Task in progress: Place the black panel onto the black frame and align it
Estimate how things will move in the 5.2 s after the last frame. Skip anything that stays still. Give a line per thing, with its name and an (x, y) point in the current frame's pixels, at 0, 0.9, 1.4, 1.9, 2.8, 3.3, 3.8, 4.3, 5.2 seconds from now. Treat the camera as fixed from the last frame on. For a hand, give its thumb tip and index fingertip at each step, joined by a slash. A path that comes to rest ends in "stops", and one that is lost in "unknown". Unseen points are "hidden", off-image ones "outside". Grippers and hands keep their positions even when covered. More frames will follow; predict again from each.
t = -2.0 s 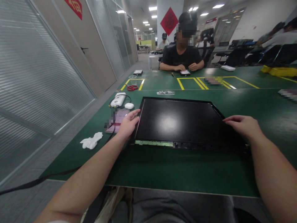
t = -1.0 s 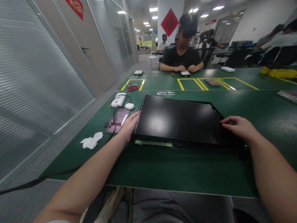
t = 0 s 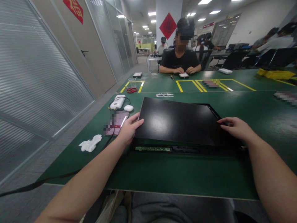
black display panel: (180, 121) (187, 115) (199, 118) (227, 106) (253, 110) (249, 111) (248, 111) (248, 106) (183, 117)
left hand: (146, 121)/(144, 113) (139, 118)/(140, 109) (141, 118)/(143, 115) (147, 127)/(149, 123) (148, 130)/(151, 127) (149, 132)/(152, 129) (148, 132)/(152, 129) (146, 127)/(149, 124) (131, 114)/(135, 107)
right hand: (220, 126)/(218, 124) (233, 115)/(233, 112) (252, 113)/(254, 114) (257, 111)/(259, 111) (267, 120)/(270, 118) (257, 125)/(256, 117) (255, 124)/(257, 118) (264, 115)/(271, 116) (229, 119)/(225, 117)

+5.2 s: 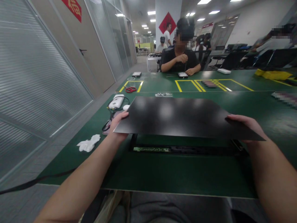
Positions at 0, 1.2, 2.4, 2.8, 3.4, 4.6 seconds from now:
black display panel: (181, 117) (173, 120) (178, 122) stops
left hand: (129, 114)/(133, 107) (134, 115)/(137, 108) (141, 118)/(143, 112) (141, 119)/(143, 113) stops

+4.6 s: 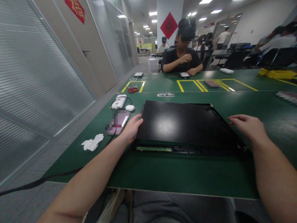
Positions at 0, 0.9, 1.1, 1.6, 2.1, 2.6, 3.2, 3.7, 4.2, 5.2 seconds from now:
left hand: (144, 121)/(145, 115) (142, 121)/(143, 115) (143, 121)/(143, 114) (142, 120)/(143, 114) (143, 121)/(143, 114) (143, 121)/(144, 115) (143, 124)/(142, 119) (142, 125)/(142, 121) stops
right hand: (232, 120)/(228, 121) (223, 125)/(221, 124) (224, 125)/(221, 124) (224, 125)/(221, 123) (224, 125)/(221, 124) (224, 124)/(222, 124) (227, 127)/(222, 124) stops

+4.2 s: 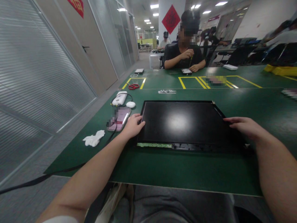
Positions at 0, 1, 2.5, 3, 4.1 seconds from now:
left hand: (144, 122)/(144, 119) (145, 123)/(145, 119) (142, 122)/(143, 113) (142, 123)/(144, 111) (146, 117)/(140, 110)

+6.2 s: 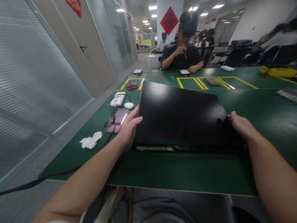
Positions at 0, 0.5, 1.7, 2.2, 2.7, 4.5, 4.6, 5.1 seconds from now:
black display panel: (183, 115) (185, 111) (226, 104) (241, 105) (255, 107) (244, 103) (240, 102) (214, 100)
left hand: (144, 118)/(147, 104) (138, 115)/(142, 102) (146, 122)/(147, 118) (138, 126)/(147, 120) (141, 126)/(147, 121) (144, 125)/(147, 120) (144, 124)/(147, 119) (134, 109)/(136, 106)
right hand: (230, 113)/(223, 119) (236, 108)/(224, 111) (273, 107)/(263, 100) unknown

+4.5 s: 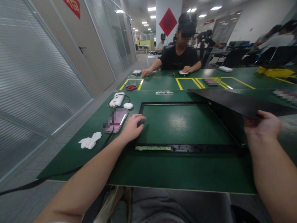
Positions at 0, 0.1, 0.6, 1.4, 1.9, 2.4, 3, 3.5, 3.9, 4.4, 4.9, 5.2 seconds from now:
black display panel: (241, 103) (237, 101) (212, 100) (190, 100) (186, 109) (187, 105) (185, 112) (184, 117) stops
left hand: (142, 125)/(146, 120) (143, 124)/(146, 119) (133, 109)/(134, 106) (140, 117)/(138, 105) (145, 120)/(144, 110) (144, 123)/(139, 112) (146, 126)/(142, 111) (147, 126)/(143, 114) (147, 126)/(145, 109) (147, 127)/(146, 110) stops
right hand: (256, 112)/(263, 110) (256, 112)/(263, 110) (261, 108)/(262, 102) (234, 116)/(232, 108) (226, 118)/(225, 111) (226, 119)/(225, 111) (224, 121)/(221, 108) (221, 122)/(219, 115) (220, 122)/(219, 115) (217, 122)/(218, 115) stops

